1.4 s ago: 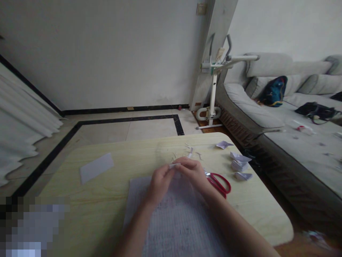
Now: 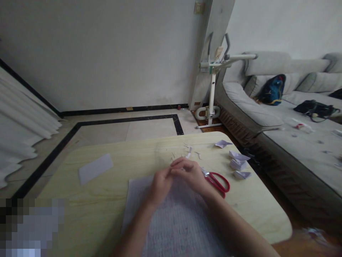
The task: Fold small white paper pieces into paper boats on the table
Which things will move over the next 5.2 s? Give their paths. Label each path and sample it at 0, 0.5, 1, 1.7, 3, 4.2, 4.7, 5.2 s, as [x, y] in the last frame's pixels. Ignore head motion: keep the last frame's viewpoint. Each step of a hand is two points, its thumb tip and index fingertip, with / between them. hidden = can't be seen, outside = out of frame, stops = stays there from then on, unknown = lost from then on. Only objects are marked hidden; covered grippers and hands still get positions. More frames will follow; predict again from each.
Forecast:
small white folded paper piece: [172, 170] [172, 167] [172, 164] [172, 172] [170, 171] [173, 173] [175, 178] [172, 181]
left hand: [178, 170]/[183, 167] [174, 167]/[178, 166] [174, 167]/[177, 165] [170, 165]/[171, 166] [167, 163]/[167, 172] [173, 168]/[171, 174] [171, 169]/[171, 175] [167, 170]/[168, 169]
right hand: [172, 172]/[172, 172] [174, 169]/[171, 166] [174, 165]/[173, 162] [174, 164]/[175, 168] [173, 167]/[176, 175] [178, 164]/[180, 170] [176, 166]/[177, 173] [174, 169]/[177, 176]

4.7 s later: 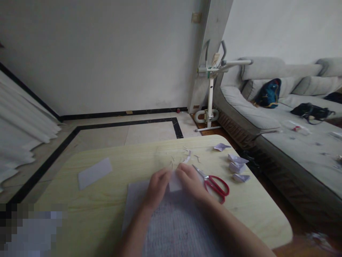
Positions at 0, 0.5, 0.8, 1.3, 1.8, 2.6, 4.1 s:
small white folded paper piece: [175, 182] [171, 186] [171, 182] [169, 174] [172, 179] [170, 169] [172, 171]
left hand: [171, 173]/[170, 179] [167, 174]/[167, 173] [167, 171]/[169, 175] [165, 167]/[166, 174] [170, 170]/[171, 177] [169, 167]/[169, 175] [171, 170]/[171, 175]

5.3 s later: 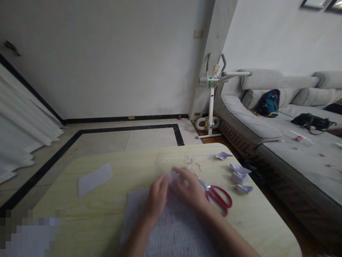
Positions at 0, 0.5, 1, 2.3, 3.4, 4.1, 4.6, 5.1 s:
left hand: [169, 176]/[173, 182] [169, 176]/[170, 185] [170, 179]/[172, 188] [168, 177]/[170, 186] [178, 180]/[181, 178] [177, 180]/[180, 179] [179, 181]/[180, 183] [179, 181]/[180, 183]
right hand: [178, 182]/[173, 170] [177, 181]/[174, 176] [178, 178]/[178, 181] [177, 184]/[172, 182] [177, 176]/[176, 178] stops

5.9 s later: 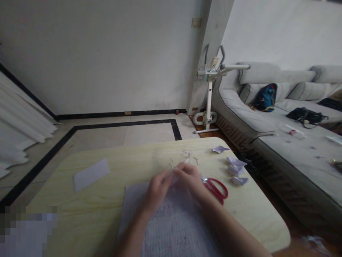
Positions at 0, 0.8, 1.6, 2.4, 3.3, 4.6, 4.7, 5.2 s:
small white folded paper piece: [172, 175] [173, 177] [173, 178] [174, 177] [173, 175] [172, 173] [171, 174] [182, 161]
left hand: [175, 174]/[179, 177] [175, 174]/[178, 178] [171, 175]/[172, 185] [170, 174]/[168, 184] [170, 173]/[168, 186] [168, 172]/[170, 174] [165, 170]/[169, 170] [143, 163]/[160, 157]
right hand: [175, 169]/[177, 175] [175, 169]/[177, 175] [175, 170]/[176, 175] [173, 174]/[173, 181] [172, 178]/[172, 183] [171, 176]/[171, 183] [172, 174]/[172, 180] [181, 164]/[180, 170]

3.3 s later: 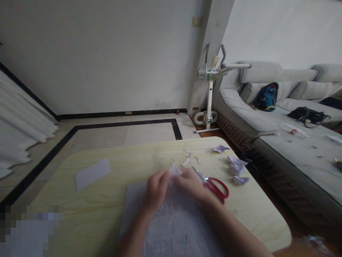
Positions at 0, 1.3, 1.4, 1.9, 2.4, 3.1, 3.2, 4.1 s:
small white folded paper piece: [174, 174] [172, 173] [172, 173] [182, 160] [180, 163] [174, 176] [174, 176] [174, 173]
left hand: [170, 172]/[168, 185] [169, 171]/[171, 173] [166, 170]/[169, 170] [144, 162]/[161, 156] [154, 165]/[164, 158] [172, 174]/[173, 178] [171, 174]/[172, 173] [174, 175]/[174, 168]
right hand: [173, 177]/[173, 183] [172, 176]/[172, 182] [173, 174]/[173, 180] [182, 164]/[180, 169] [179, 166]/[177, 171] [176, 169]/[176, 174] [176, 168]/[176, 173] [175, 169]/[175, 171]

